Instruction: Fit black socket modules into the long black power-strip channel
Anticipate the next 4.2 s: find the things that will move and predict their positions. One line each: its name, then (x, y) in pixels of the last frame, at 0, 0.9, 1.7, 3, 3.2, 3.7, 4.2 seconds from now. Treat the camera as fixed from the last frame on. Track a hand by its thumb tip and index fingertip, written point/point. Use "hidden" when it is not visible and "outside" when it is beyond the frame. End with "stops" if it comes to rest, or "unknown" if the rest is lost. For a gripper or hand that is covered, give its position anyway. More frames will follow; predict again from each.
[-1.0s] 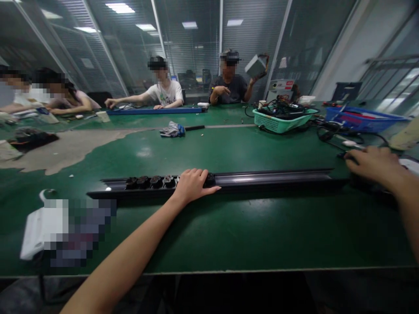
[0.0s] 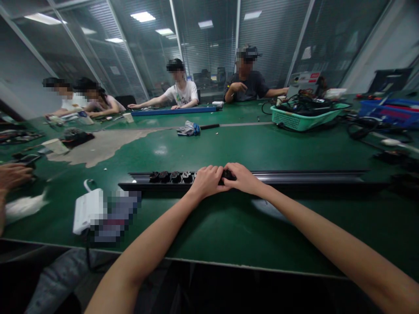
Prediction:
black socket module: (228, 174) (230, 175) (269, 174) (280, 173) (281, 173) (286, 172) (289, 172)
black socket module: hidden (210, 176) (255, 175) stops
black socket module: hidden (199, 177) (241, 175) stops
black socket module: (187, 177) (187, 177) (229, 175) stops
black socket module: (175, 177) (176, 178) (217, 175) hidden hidden hidden hidden
black socket module: (164, 177) hidden (206, 177) hidden hidden hidden hidden
left hand: (231, 185)/(222, 173) (172, 153)/(160, 162) (204, 158)/(197, 164) (237, 179)/(227, 173) stops
right hand: (224, 180)/(226, 176) (226, 179)/(228, 175) (265, 179)/(263, 173) (274, 175)/(275, 172) (275, 175)/(277, 171) (279, 174)/(282, 171) (281, 172)/(284, 172)

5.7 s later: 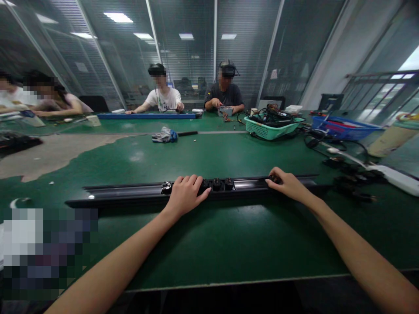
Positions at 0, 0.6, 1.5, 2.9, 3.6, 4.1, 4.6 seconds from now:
black socket module: (275, 179) (282, 178) (306, 175) (347, 168) hidden hidden hidden
right hand: (268, 181)/(270, 179) (273, 180)/(276, 178) (296, 177)/(301, 177) (337, 164)/(346, 166) unknown

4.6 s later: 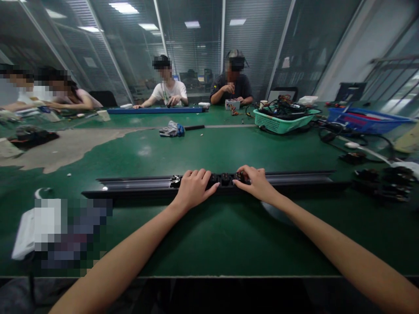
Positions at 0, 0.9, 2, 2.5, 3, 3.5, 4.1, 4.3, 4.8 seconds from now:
black socket module: (242, 177) (247, 176) (260, 176) (264, 176) (268, 175) (271, 174) (275, 174) (277, 175) (286, 173)
right hand: (234, 182)/(236, 175) (240, 181)/(241, 176) (254, 179)/(256, 176) (255, 177)/(262, 174) (260, 174)/(266, 174) (265, 175)/(271, 173) (268, 175)/(274, 174) (269, 175)/(276, 174) (278, 174)/(284, 173)

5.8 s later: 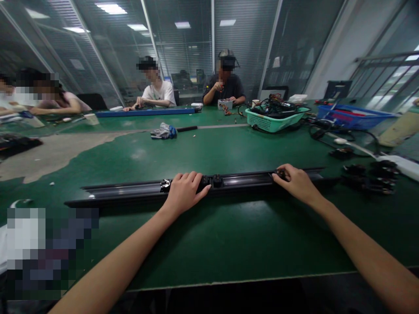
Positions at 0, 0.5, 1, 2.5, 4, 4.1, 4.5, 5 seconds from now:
black socket module: (283, 174) (290, 173) (298, 172) (342, 168) hidden hidden hidden hidden
black socket module: (217, 181) (217, 181) (217, 181) (217, 181) (217, 181) (217, 181) (218, 180) (234, 179)
right hand: (273, 176)/(277, 173) (281, 174)/(285, 172) (288, 173)/(294, 171) (331, 166)/(341, 168) (354, 160)/(357, 158) unknown

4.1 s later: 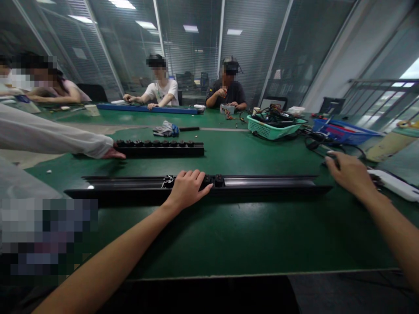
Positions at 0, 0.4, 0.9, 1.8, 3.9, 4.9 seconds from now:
black socket module: (219, 181) (220, 180) (235, 179) (288, 180) hidden hidden
black socket module: (208, 181) (208, 181) (208, 181) (205, 181) (206, 182) (244, 178)
left hand: (212, 185)/(203, 179) (212, 185)/(204, 180) (212, 186)/(204, 179) (207, 184)/(185, 178) stops

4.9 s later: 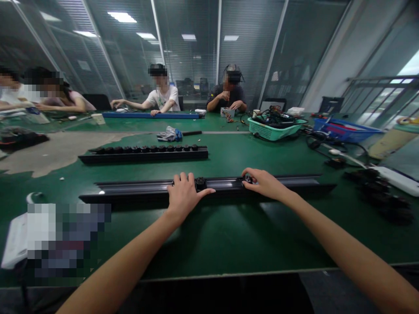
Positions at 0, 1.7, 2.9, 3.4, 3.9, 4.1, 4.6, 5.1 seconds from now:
black socket module: (200, 183) (200, 183) (230, 180) (300, 176) (345, 170) (338, 170) hidden hidden
left hand: (214, 189)/(191, 181) (214, 189)/(191, 181) (173, 197)/(170, 186) (171, 198)/(170, 189) stops
right hand: (243, 183)/(243, 178) (336, 161)/(339, 158) (227, 185)/(227, 180) (297, 181)/(293, 176) (340, 174)/(339, 171) (334, 171)/(335, 170) (320, 161)/(322, 157) (185, 192)/(188, 180)

